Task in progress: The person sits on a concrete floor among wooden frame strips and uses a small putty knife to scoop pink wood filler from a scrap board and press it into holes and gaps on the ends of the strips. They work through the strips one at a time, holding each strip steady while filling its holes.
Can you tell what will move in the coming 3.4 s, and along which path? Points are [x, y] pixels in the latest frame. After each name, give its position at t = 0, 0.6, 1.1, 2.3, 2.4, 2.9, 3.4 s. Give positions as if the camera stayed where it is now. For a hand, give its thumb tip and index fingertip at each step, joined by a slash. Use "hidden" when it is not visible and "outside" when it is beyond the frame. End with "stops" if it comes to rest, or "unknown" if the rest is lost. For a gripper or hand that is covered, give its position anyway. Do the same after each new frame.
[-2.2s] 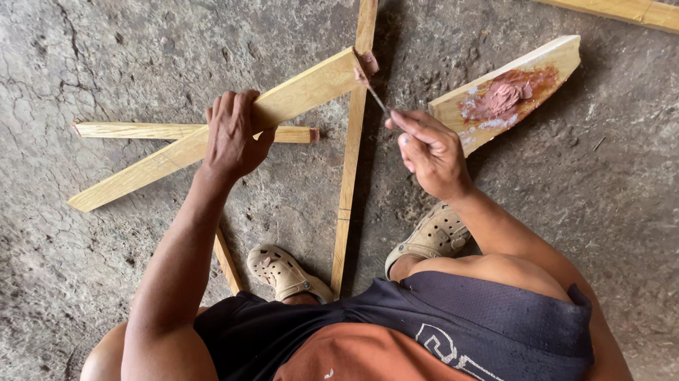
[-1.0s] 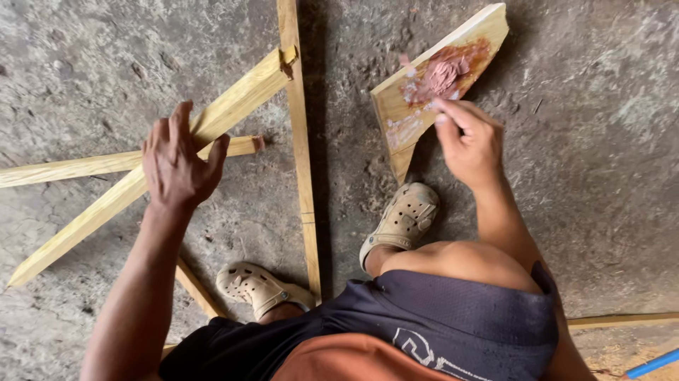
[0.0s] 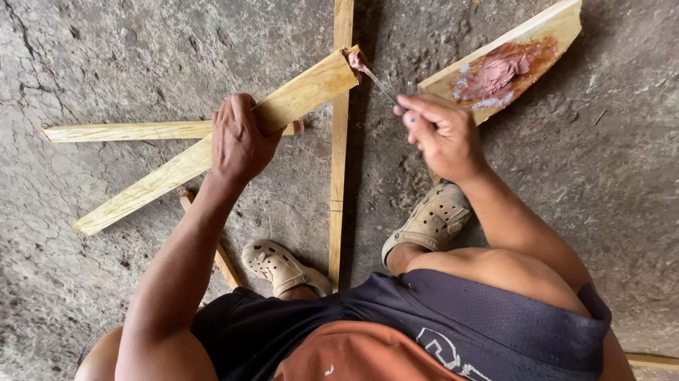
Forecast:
small putty knife: [383, 88] [368, 94] [382, 79] [399, 66] [388, 67] [396, 76] [398, 71]
wide wooden strip with tenon ends: [221, 144] [216, 143] [211, 146] [208, 157] stops
right hand: [407, 115]/[397, 101] [388, 124]/[380, 104] [409, 108]/[397, 92] [439, 73]/[419, 64] [435, 73]/[419, 60] [444, 74]/[424, 72] [437, 72]/[421, 61]

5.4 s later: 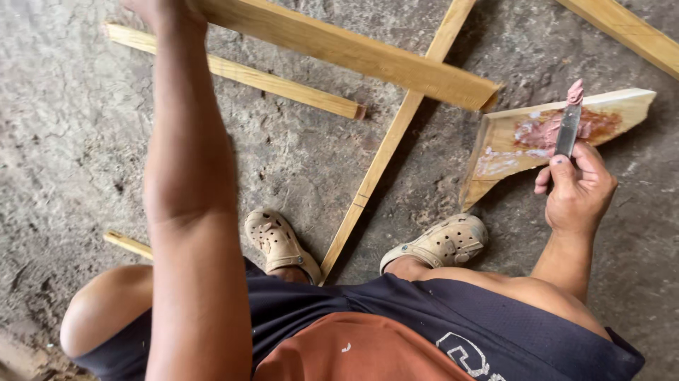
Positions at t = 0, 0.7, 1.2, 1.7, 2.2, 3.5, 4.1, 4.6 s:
small putty knife: [568, 129] [539, 137] [533, 124] [556, 131] [563, 111] [528, 107] [524, 106] [526, 101]
wide wooden strip with tenon ends: [292, 30] [312, 22] [340, 37] [351, 39] [345, 41] [363, 24] [363, 25] [367, 20]
left hand: outside [431, 85]/[443, 30] [456, 93]/[475, 55] [461, 92]/[485, 52] [457, 101]/[475, 60] [473, 75]/[492, 28] [470, 76]/[489, 28] [470, 69]/[497, 17]
right hand: [556, 154]/[551, 150] [541, 161]/[547, 143] [543, 153]/[548, 136] [583, 152]/[581, 138] [597, 136]/[591, 124] [511, 146]/[531, 117] [519, 146]/[532, 118] [509, 145]/[522, 121]

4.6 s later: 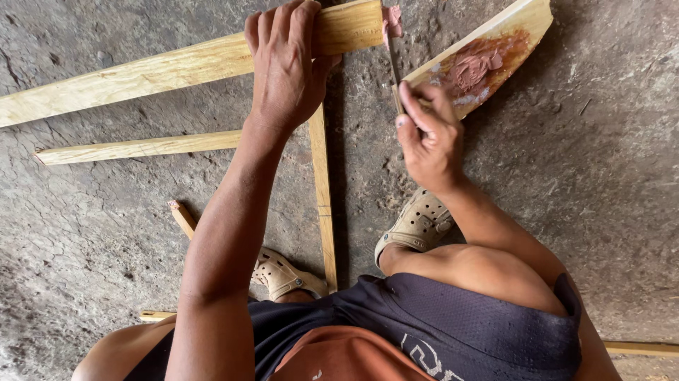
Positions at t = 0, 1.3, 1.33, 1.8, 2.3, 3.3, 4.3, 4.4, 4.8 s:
small putty knife: [394, 66] [401, 90] [399, 90] [397, 88] [393, 102] [431, 79] [431, 86] [435, 77] [431, 77]
wide wooden strip with tenon ends: [196, 65] [217, 99] [218, 99] [219, 98] [214, 88] [213, 101] [220, 111] stops
left hand: [332, 56]/[316, 1] [327, 73]/[334, 47] [328, 73]/[334, 47] [330, 70]/[337, 46] [326, 54]/[334, 35] [326, 76]/[338, 51] [335, 88]/[345, 63] [335, 88]/[345, 62] [340, 87]/[349, 67]
right hand: [402, 114]/[400, 87] [413, 137]/[407, 108] [409, 138]/[403, 110] [409, 131]/[404, 98] [418, 141]/[409, 116] [458, 103]/[448, 84] [469, 92]/[455, 86] [476, 91]/[457, 82] [480, 89]/[458, 81]

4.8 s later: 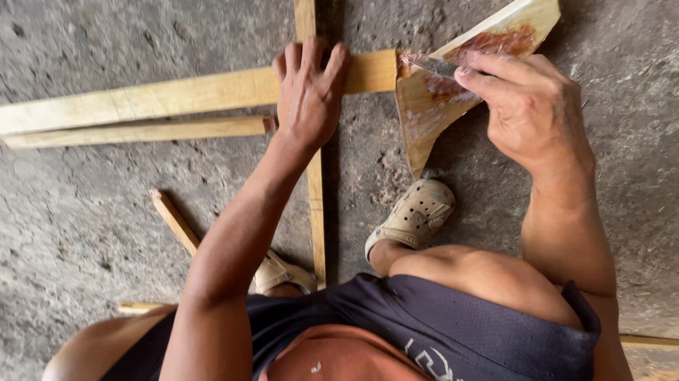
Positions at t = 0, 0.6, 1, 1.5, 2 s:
small putty knife: [438, 68] [489, 98] [457, 88] [433, 76] [435, 101]
wide wooden strip with tenon ends: [202, 92] [213, 82] [197, 90] [200, 100] [184, 102]
left hand: [334, 73]/[345, 51] [329, 57]/[341, 34] [325, 73]/[340, 47] [327, 84]/[345, 55] [336, 91]/[348, 61]
right hand: [491, 84]/[468, 74] [513, 123]/[506, 108] [489, 108]/[481, 95] [481, 95]/[464, 83] [481, 103]/[465, 94]

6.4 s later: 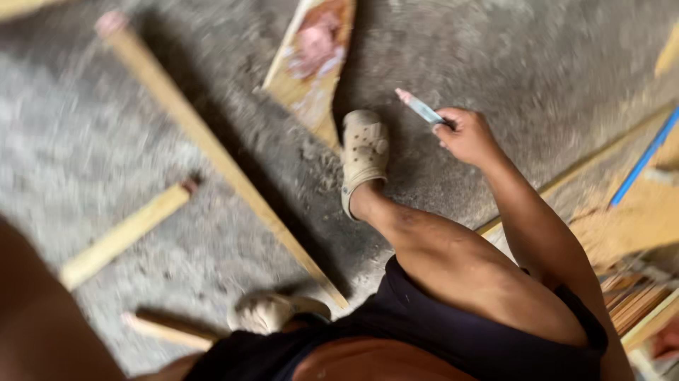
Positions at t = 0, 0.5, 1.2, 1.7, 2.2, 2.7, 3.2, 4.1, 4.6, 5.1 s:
small putty knife: [424, 110] [420, 15] [440, 10] [352, 51] [364, 73] [345, 74] [343, 72] [362, 56] [372, 64] [343, 59]
long wooden strip with mortise holes: hidden hidden [216, 90] [181, 79] [255, 90] [269, 88] [269, 90] [272, 99] [209, 83] [70, 143]
right hand: [436, 125]/[434, 119] [413, 55]/[411, 31] [436, 33]/[433, 26] [386, 67]/[370, 54] [397, 82]/[382, 74] [390, 82]/[372, 75] [386, 83]/[368, 75] [413, 61]/[389, 56] [398, 73]/[386, 61] [371, 70]/[361, 64]

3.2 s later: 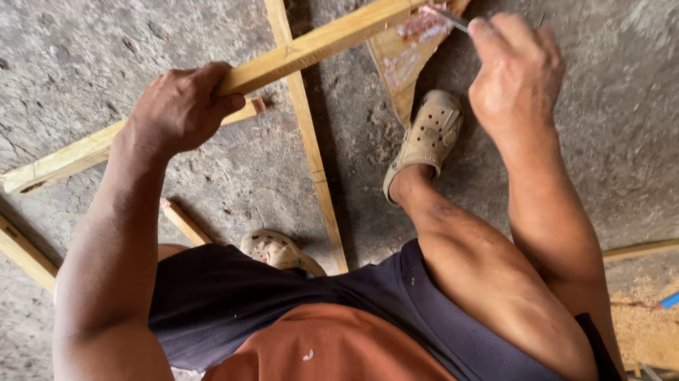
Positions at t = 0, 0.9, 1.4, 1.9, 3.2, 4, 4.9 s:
small putty knife: [453, 19] [481, 5] [479, 33] [449, 24] [289, 75] [260, 85] [276, 49]
long wooden strip with mortise holes: [371, 20] [370, 30] outside [182, 14] outside outside outside
left hand: [242, 97]/[227, 91] [248, 104]/[244, 92] [235, 44]/[220, 43] [197, 42]/outside [245, 58]/[233, 24] [247, 60]/[231, 22] [251, 49]/[239, 16]
right hand: [492, 45]/[476, 31] [533, 25]/[509, 12] [502, 50]/[495, 34] [473, 44]/[466, 35] [343, 90]/[315, 77] [330, 116]/[296, 96] [337, 66]/[315, 65]

